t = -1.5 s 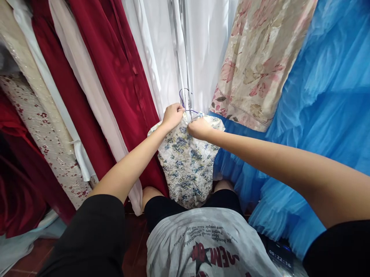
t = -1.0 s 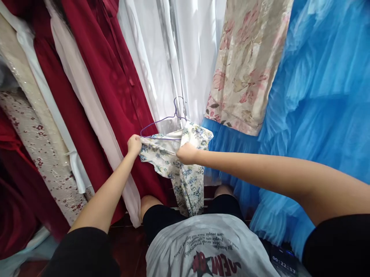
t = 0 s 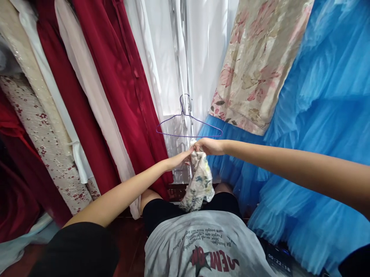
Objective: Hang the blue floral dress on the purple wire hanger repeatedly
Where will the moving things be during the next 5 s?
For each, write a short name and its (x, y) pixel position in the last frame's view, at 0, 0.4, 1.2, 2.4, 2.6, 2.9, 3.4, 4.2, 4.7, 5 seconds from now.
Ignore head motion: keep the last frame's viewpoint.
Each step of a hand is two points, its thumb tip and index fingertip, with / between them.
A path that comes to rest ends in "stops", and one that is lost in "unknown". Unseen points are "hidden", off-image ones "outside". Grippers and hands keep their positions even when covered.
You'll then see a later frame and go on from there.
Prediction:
blue floral dress: (198, 180) (209, 163) (189, 167) (195, 161) (196, 157) (187, 173) (160, 182) (196, 162) (194, 165) (193, 164)
purple wire hanger: (188, 124) (188, 124) (188, 124) (185, 116) (182, 111) (166, 122) (172, 125) (200, 111) (188, 118) (191, 116)
left hand: (194, 147)/(197, 162) (184, 164)/(174, 164) (165, 150)/(162, 152) (169, 126)/(168, 126) (167, 124)/(166, 125) (167, 113)/(168, 118) unknown
right hand: (196, 151)/(193, 155) (225, 132)/(224, 131) (198, 125)/(196, 129) unknown

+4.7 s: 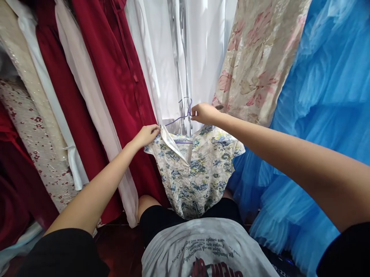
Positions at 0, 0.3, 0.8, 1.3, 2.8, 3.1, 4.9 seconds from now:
blue floral dress: (194, 171) (193, 169) (196, 171) (198, 173) (191, 162) (192, 168) (209, 161)
left hand: (160, 131)/(162, 133) (166, 136)/(168, 132) (173, 139)/(179, 136) unknown
right hand: (192, 120)/(194, 119) (197, 159)/(192, 151) (194, 162)/(194, 157) (195, 167)/(196, 164) (201, 124)/(199, 125) (201, 127)/(201, 129) (220, 163)/(222, 169)

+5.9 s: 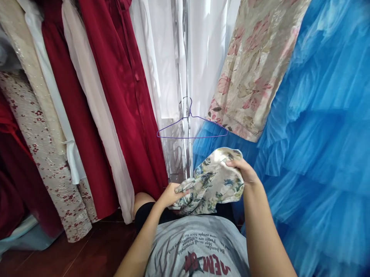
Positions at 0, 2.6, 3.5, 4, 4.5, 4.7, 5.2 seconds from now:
blue floral dress: (212, 185) (195, 157) (187, 155) (195, 167) (182, 166) (183, 166) (187, 162)
purple wire hanger: (191, 125) (205, 107) (171, 112) (186, 120) (182, 126) stops
left hand: (188, 190)/(182, 195) (169, 127)/(162, 110) unknown
right hand: (222, 164)/(218, 157) (255, 120)/(238, 118) (136, 135)/(133, 130) (154, 142)/(154, 132) (187, 167)/(189, 170) (188, 168)/(190, 174) (188, 171)/(193, 176)

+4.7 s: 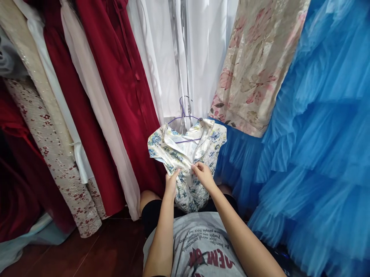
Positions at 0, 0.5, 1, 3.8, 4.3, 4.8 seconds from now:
left hand: (179, 169)/(174, 164) (195, 170)/(194, 167) (199, 181)/(201, 178) (181, 147)/(173, 151) (160, 142)/(157, 138) (156, 130)/(161, 127)
right hand: (192, 165)/(194, 171) (192, 168)/(197, 173) (188, 119)/(190, 121) (204, 124)/(206, 124) stops

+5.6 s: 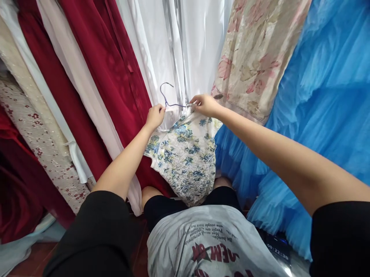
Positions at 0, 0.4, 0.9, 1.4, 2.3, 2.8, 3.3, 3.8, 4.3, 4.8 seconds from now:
blue floral dress: (185, 156) (180, 166) (171, 163) (199, 158) (194, 159) (191, 159) (192, 159) (192, 162) (194, 150) (194, 143)
purple wire hanger: (171, 109) (164, 121) (183, 108) (197, 111) (188, 111) (190, 114) stops
left hand: (165, 109)/(165, 113) (165, 114)/(161, 118) (195, 111)/(193, 106) (176, 114)/(177, 106) (177, 109)/(178, 114) (173, 122)/(174, 118) (178, 125)/(175, 118) (174, 136)/(173, 130) (199, 156)/(199, 156) (198, 159)/(198, 161)
right hand: (193, 108)/(190, 106) (177, 112)/(174, 109) (178, 84)/(180, 102) (196, 96)/(196, 102) (197, 109)/(193, 106) (204, 149)/(201, 147) (193, 146)/(194, 152) (196, 152)/(198, 158) (197, 155)/(200, 161) (193, 133)/(196, 137)

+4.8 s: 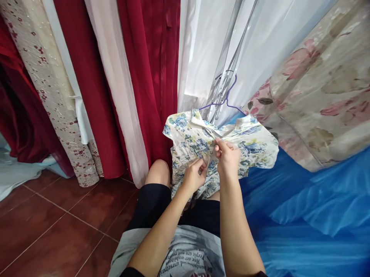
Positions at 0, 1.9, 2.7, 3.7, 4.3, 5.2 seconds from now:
blue floral dress: (211, 150) (216, 148) (216, 168) (209, 198) (214, 207) (196, 158)
right hand: (216, 139)/(217, 145) (214, 160)/(216, 169) (225, 189)/(226, 195) unknown

